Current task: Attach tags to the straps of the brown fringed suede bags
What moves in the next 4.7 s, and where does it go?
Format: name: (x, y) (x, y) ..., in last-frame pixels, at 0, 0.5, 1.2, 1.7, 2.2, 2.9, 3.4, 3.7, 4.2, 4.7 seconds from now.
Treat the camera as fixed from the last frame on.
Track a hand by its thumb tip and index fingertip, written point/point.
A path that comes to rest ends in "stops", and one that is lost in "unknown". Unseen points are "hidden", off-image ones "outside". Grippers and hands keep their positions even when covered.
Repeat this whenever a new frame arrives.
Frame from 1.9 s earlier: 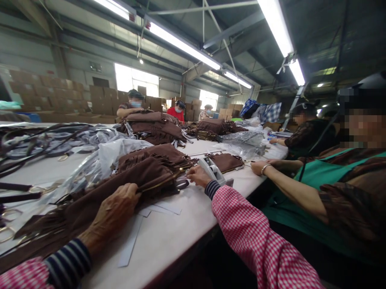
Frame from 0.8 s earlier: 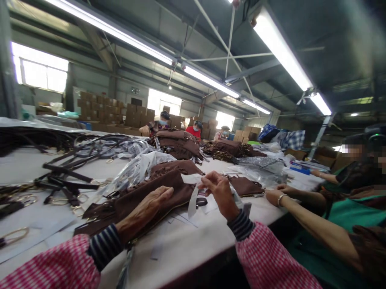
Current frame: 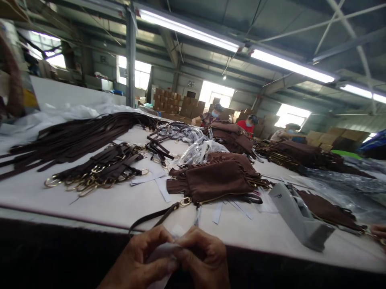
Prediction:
long clear plastic sleeve: (164, 258) (104, 260) (71, 269) (84, 261) (92, 255) (123, 238) (128, 239) (139, 233) (167, 210) (163, 202)
left hand: (179, 260)/(169, 256) (128, 222)/(115, 249) (117, 219)/(100, 247) (128, 233)/(116, 244) (137, 227)/(125, 235) (154, 216)/(135, 232) (161, 212)/(148, 235) (167, 212)/(149, 231) (189, 199)/(175, 212) (174, 203)/(158, 211)
right hand: (174, 250)/(176, 254) (156, 223)/(153, 210) (152, 212)/(157, 216) (155, 215)/(154, 212) (153, 217)/(155, 217) (161, 213)/(158, 213) (177, 216)/(175, 205) (182, 212)/(179, 208) (185, 204)/(187, 204) (186, 201)/(187, 202)

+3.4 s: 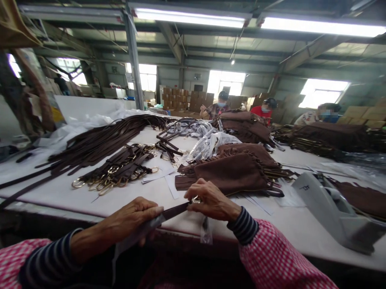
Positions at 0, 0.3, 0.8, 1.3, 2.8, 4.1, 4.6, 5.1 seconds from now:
long clear plastic sleeve: (138, 234) (147, 229) (175, 206) (170, 199) (171, 201) (181, 211) (189, 207) (181, 210)
left hand: (167, 209)/(158, 230) (173, 209)/(158, 226) (196, 195)/(183, 207) (179, 199)/(165, 207) (182, 204)/(168, 209) (212, 197)/(204, 204) (206, 196)/(201, 202) (195, 199)/(189, 204)
right hand: (185, 212)/(183, 201) (192, 207)/(189, 203) (194, 200)/(195, 200) (194, 197)/(196, 198) (196, 197)/(198, 199) (213, 204)/(205, 189) (206, 206)/(209, 199) (207, 206)/(208, 200)

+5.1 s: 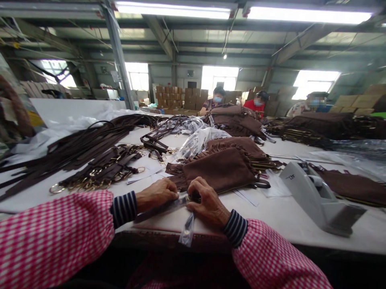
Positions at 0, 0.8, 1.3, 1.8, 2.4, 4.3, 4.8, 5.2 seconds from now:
brown fringed suede bag: (220, 169) (219, 171) (218, 171) (218, 171) (217, 171) (208, 174) stops
long clear plastic sleeve: (163, 208) (166, 206) (172, 205) (172, 205) (153, 212) hidden hidden hidden
piece of clear tape: hidden hidden hidden hidden hidden hidden (362, 228) (341, 240)
left hand: (179, 196)/(173, 201) (178, 195)/(173, 199) (176, 196)/(174, 202) (169, 207)/(174, 211) (153, 201)/(148, 206) unknown
right hand: (190, 202)/(190, 196) (179, 206)/(180, 201) (177, 204)/(180, 203) (176, 204)/(181, 203) (177, 204)/(181, 204) (358, 194)/(353, 203) (365, 221)/(375, 229) (333, 236)/(346, 250)

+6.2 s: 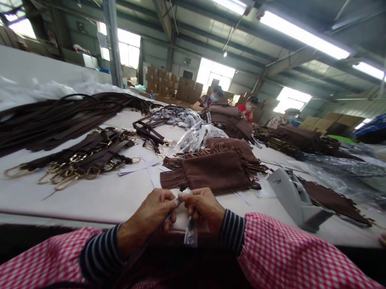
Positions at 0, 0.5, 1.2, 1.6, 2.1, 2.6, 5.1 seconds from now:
brown fringed suede bag: (215, 172) (217, 172) (223, 172) (222, 173) (220, 174) (220, 172) (211, 175)
long clear plastic sleeve: (158, 227) (147, 238) (160, 236) (159, 233) (171, 205) (173, 203) hidden
left hand: (185, 202)/(179, 210) (185, 200)/(176, 208) (181, 201)/(177, 213) (175, 200)/(177, 206) (186, 196)/(177, 212) (178, 200)/(177, 208) unknown
right hand: (178, 194)/(186, 204) (180, 200)/(187, 207) (180, 204)/(180, 207) (181, 194)/(184, 197) (181, 199)/(175, 174) (177, 197)/(178, 200) (236, 171)/(239, 162)

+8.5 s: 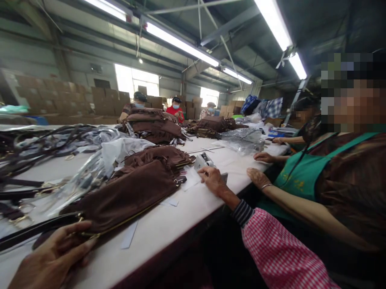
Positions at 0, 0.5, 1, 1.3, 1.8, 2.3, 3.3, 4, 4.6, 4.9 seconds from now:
brown fringed suede bag: hidden hidden (122, 200) (122, 200) (122, 200) (122, 200) (122, 200) (124, 202) (130, 203) (130, 203)
small clear plastic pouch: (193, 177) (188, 171) (182, 178) (153, 210) (170, 208) (162, 200) (156, 204) outside outside outside
right hand: (200, 175)/(196, 176) (190, 175)/(187, 177) (182, 176)/(185, 180) (157, 207)/(157, 212) (168, 202)/(174, 205) (192, 186)/(195, 189) (154, 206)/(162, 211) outside/(51, 286) (50, 284)/(56, 288) outside

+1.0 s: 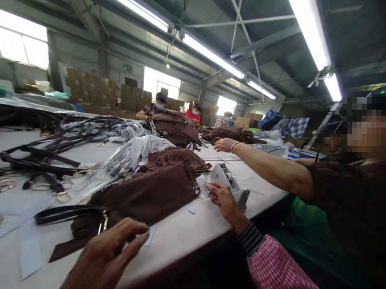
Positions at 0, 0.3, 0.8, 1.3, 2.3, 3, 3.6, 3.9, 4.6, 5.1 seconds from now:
brown fringed suede bag: (148, 197) (148, 197) (148, 197) (148, 197) (148, 197) (152, 199) (155, 201) (156, 201) (156, 199) (159, 197)
small clear plastic pouch: (204, 185) (178, 213) (194, 215) (187, 205) (184, 208) outside outside (48, 283) (55, 282) (51, 286)
left hand: (145, 237)/(145, 234) (183, 211)/(177, 216) (194, 208)/(187, 216) (191, 200)/(183, 209) (189, 224)/(176, 226) outside outside outside outside outside
right hand: (205, 184)/(206, 188) (184, 212)/(181, 217) (192, 208)/(197, 213) (211, 195)/(215, 200) (183, 210)/(188, 217) (92, 279)/(91, 266) (90, 264)/(91, 270) (85, 272)/(80, 274) (84, 273)/(84, 275) (88, 270)/(93, 269)

